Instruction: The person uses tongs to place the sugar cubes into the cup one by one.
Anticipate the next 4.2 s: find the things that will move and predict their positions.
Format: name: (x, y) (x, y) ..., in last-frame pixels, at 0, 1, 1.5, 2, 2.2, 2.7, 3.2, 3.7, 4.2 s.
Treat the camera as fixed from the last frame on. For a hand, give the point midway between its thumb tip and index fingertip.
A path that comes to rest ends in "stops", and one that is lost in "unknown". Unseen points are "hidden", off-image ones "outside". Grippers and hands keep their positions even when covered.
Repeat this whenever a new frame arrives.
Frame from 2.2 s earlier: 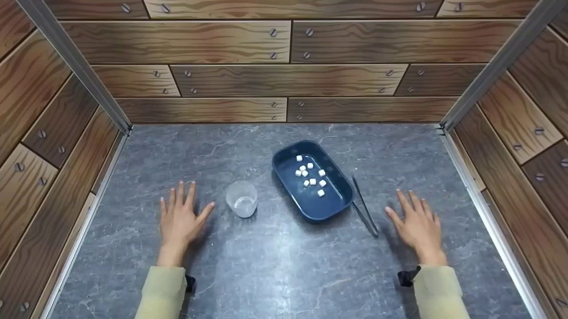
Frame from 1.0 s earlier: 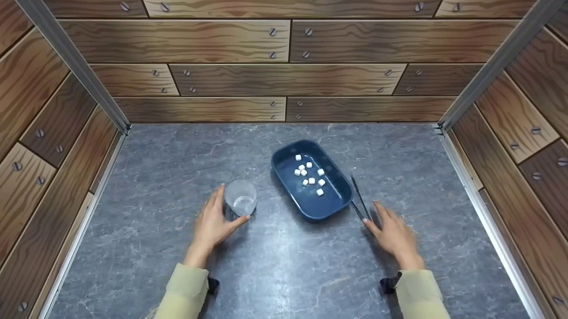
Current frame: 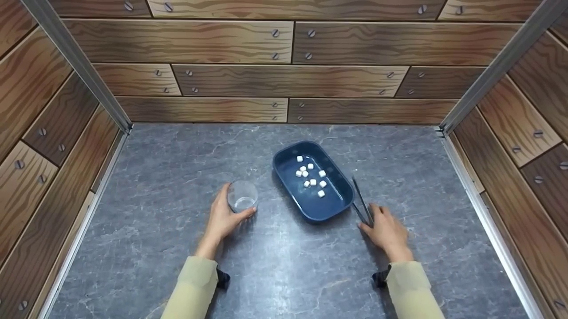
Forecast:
metal tongs: (363, 208) (363, 208) (365, 208) (370, 207) (373, 208) (374, 207) (382, 200) (377, 191) (355, 188)
right hand: (371, 215) (370, 218) (375, 219) (383, 224) (385, 224) (387, 217) (397, 219) (391, 204) (373, 201)

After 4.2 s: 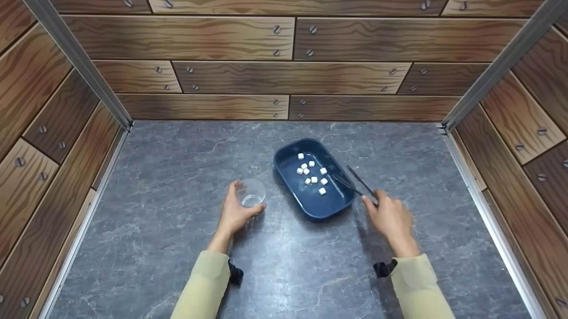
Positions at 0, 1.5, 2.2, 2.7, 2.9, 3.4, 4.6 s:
metal tongs: (357, 185) (337, 191) (340, 196) (339, 195) (338, 196) (338, 195) (332, 192)
right hand: (375, 199) (357, 203) (358, 204) (358, 205) (357, 205) (358, 204) (352, 206)

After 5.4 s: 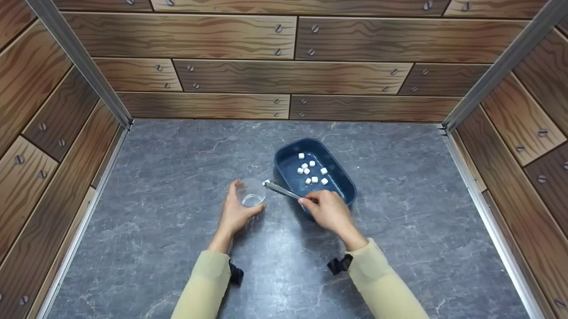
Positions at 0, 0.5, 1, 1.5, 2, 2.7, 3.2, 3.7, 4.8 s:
metal tongs: (285, 191) (284, 188) (310, 182) (325, 184) (330, 189) (326, 188) (323, 189) stops
white sugar cube: (266, 183) (260, 199) stops
right hand: (308, 205) (305, 202) (330, 195) (347, 199) (350, 202) (345, 200) stops

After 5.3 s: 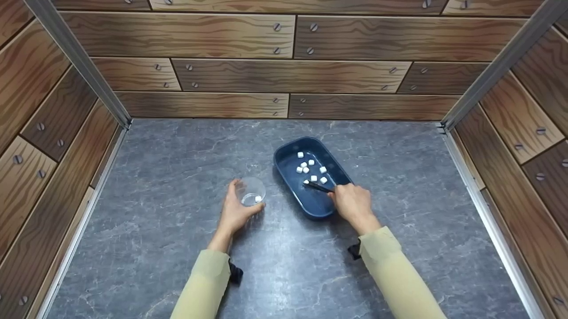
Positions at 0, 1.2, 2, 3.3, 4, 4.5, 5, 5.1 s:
metal tongs: (321, 188) (322, 186) (296, 189) (310, 180) (325, 182) stops
white sugar cube: (306, 182) (307, 176) (280, 180) (253, 197) stops
right hand: (340, 199) (341, 198) (318, 204) (330, 193) (344, 195) stops

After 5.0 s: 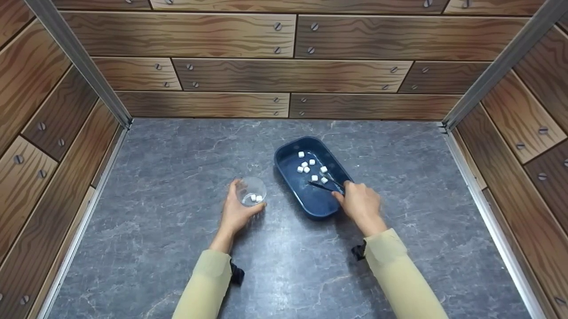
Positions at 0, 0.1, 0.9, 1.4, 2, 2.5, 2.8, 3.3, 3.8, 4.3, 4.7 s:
metal tongs: (329, 184) (329, 184) (326, 185) (326, 185) (326, 185) (326, 184) (324, 183) (307, 183) (286, 187) (274, 189) (294, 181)
white sugar cube: (314, 178) (314, 178) (314, 178) (313, 178) (313, 179) (313, 177) (309, 175) (291, 174) (269, 178) (262, 191) (257, 200)
right hand: (346, 196) (346, 195) (343, 195) (344, 196) (344, 196) (344, 196) (341, 194) (326, 194) (306, 200) (296, 202) (315, 193)

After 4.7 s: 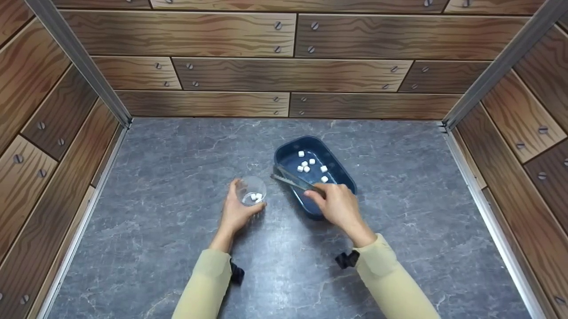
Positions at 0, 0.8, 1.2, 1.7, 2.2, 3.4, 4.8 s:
metal tongs: (294, 180) (329, 177) (336, 181) (338, 184) (337, 185) stops
right hand: (315, 193) (349, 192) (354, 195) stops

